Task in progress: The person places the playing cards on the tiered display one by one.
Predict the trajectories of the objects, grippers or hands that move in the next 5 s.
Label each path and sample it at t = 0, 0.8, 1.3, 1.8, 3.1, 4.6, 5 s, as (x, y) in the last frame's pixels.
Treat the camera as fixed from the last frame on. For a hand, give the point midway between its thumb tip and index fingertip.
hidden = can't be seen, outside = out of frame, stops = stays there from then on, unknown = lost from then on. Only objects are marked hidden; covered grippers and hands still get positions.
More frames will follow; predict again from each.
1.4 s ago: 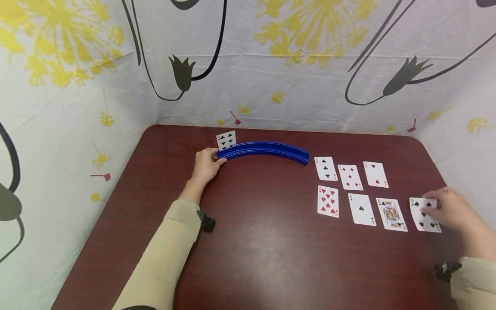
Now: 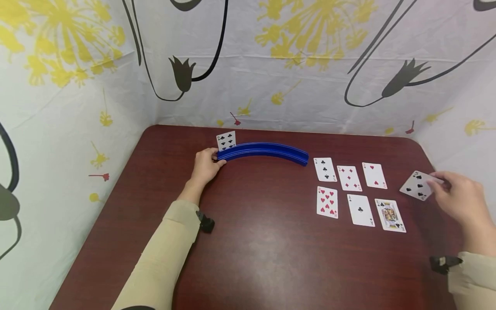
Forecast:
five of spades playing card: (419, 185) (399, 169) (386, 163) (375, 159) (349, 150) (322, 151) (314, 150)
right hand: (436, 178) (415, 162) (400, 156) (389, 153) (362, 144) (332, 145) (325, 144)

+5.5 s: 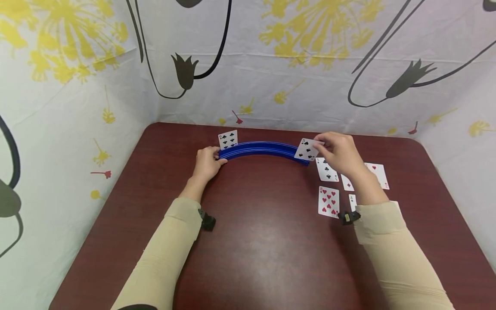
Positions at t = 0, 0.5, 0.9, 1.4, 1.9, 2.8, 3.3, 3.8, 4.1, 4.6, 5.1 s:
five of spades playing card: (308, 150) (300, 150) (292, 149) (286, 149) (281, 150) (269, 150) (261, 150) (254, 151) (249, 150) (243, 149) (239, 149)
right hand: (318, 143) (310, 144) (301, 143) (295, 144) (289, 143) (278, 144) (269, 144) (261, 145) (258, 144) (252, 144) (247, 143)

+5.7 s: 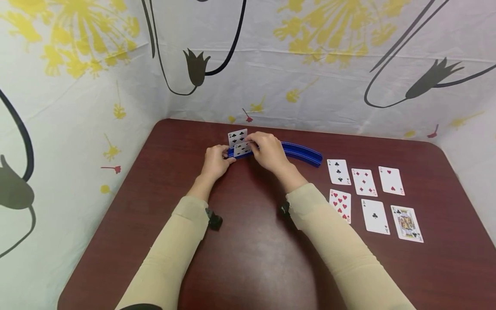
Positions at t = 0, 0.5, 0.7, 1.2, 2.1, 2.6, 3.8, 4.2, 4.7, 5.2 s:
right hand: (251, 142) (248, 143) (247, 144) (248, 144) (264, 145) (274, 147) (307, 149) (316, 149) (325, 149) (336, 150)

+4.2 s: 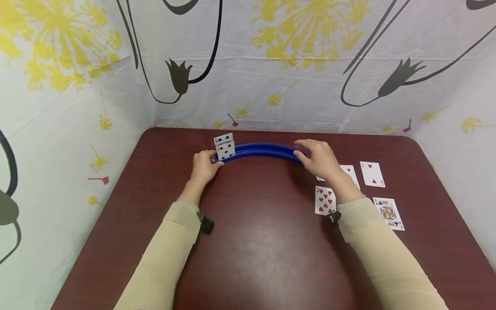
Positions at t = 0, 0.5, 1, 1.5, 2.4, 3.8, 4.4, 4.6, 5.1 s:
right hand: (298, 148) (307, 148) (317, 148) (328, 147) (347, 147) (367, 163) (371, 167) stops

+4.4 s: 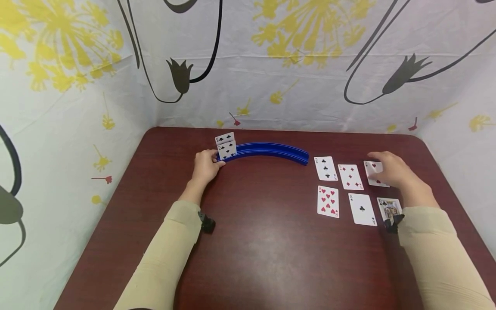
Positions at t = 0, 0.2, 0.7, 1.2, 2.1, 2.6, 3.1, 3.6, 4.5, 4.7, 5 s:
two of hearts playing card: (376, 174) (376, 174) (376, 174) (375, 173) (378, 171) (375, 165) (372, 158) (368, 153) (354, 145) (350, 145) (345, 144)
right hand: (375, 166) (377, 167) (378, 167) (380, 168) (389, 160) (388, 156) (388, 151) (385, 146) (371, 139) (367, 138) (363, 137)

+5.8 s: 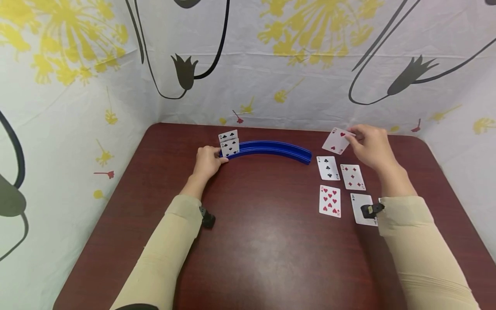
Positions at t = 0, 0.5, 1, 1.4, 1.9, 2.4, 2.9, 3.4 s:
two of hearts playing card: (337, 141) (326, 137) (316, 137) (310, 136) (302, 136) (294, 136) (288, 135) (280, 135)
right hand: (351, 132) (339, 128) (328, 128) (322, 128) (313, 128) (304, 127) (298, 127) (290, 128)

